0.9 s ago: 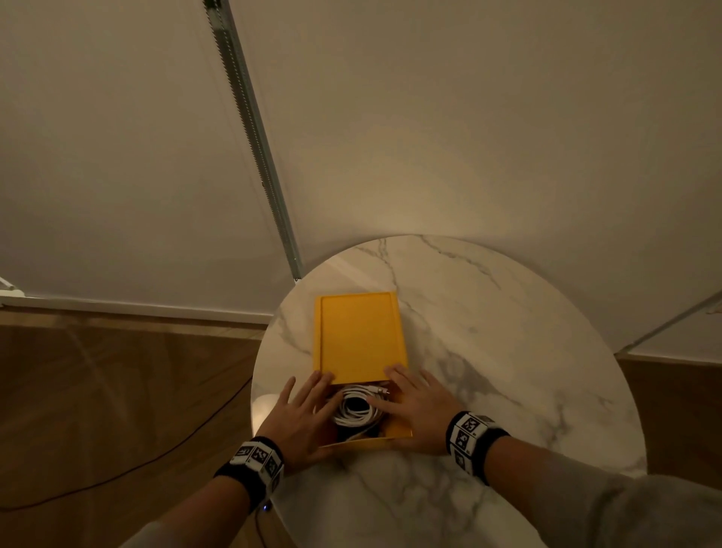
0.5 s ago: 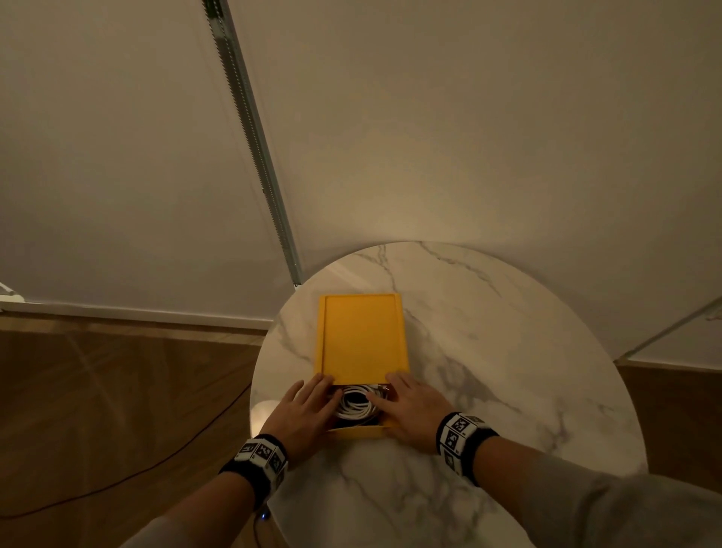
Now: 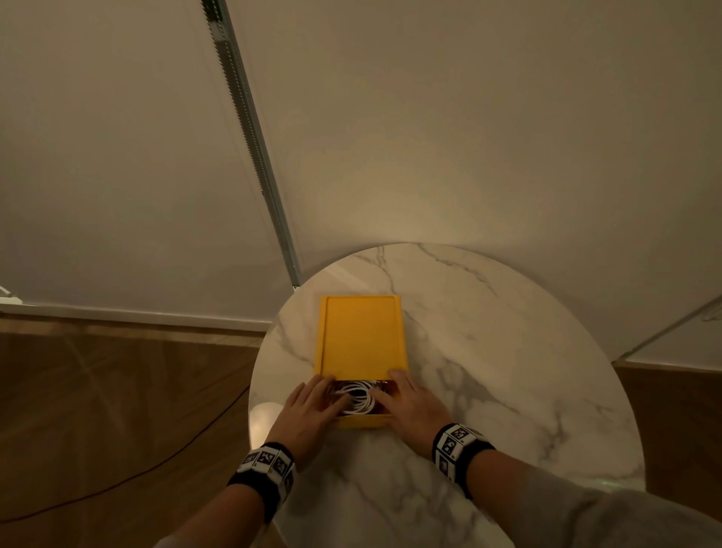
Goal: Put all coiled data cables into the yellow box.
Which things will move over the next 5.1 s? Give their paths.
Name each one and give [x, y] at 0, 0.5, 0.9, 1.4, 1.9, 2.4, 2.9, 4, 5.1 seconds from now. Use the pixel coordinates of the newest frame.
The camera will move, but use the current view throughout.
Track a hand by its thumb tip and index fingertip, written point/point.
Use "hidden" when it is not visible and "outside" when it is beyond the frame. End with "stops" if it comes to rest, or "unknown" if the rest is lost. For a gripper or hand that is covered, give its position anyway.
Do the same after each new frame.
yellow box drawer: [361, 412] [362, 414] [365, 414] [366, 418] [363, 418] [361, 418] [362, 416] [360, 409] [364, 390]
left hand: [325, 446]/[344, 404] [352, 406]/[354, 402] [357, 401]/[356, 386] [359, 413]/[363, 403] [360, 417]/[356, 404] [348, 423]/[345, 426] [331, 433]/[341, 417] [333, 430]/[339, 408] [337, 387]/[337, 365]
right hand: [390, 445]/[377, 401] [365, 411]/[368, 397] [372, 400]/[372, 388] [375, 404]/[387, 410] [359, 403]/[379, 406] [376, 403]/[363, 385] [390, 439]/[378, 404] [384, 433]/[375, 391] [392, 380]/[387, 373]

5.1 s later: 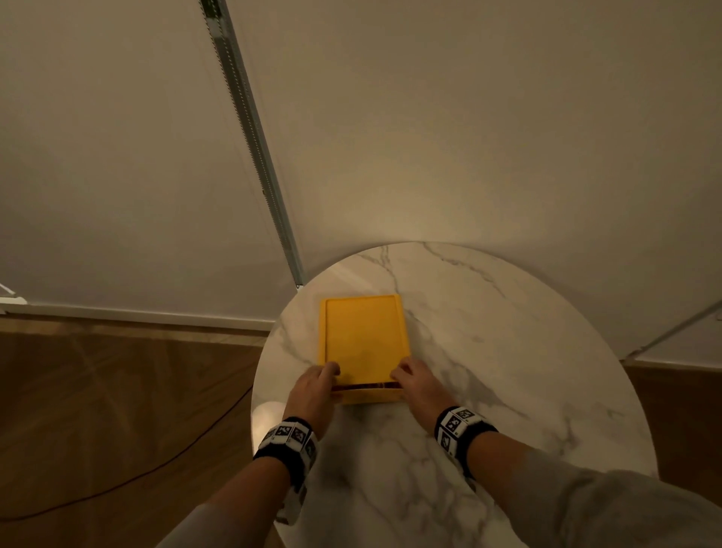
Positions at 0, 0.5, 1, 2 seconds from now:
left hand: [340, 392]/[340, 369] [320, 394]/[328, 382] [322, 386]/[321, 390] [333, 383]/[328, 372]
right hand: [397, 385]/[392, 377] [409, 387]/[412, 356] [408, 378]/[411, 365] [404, 376]/[400, 367]

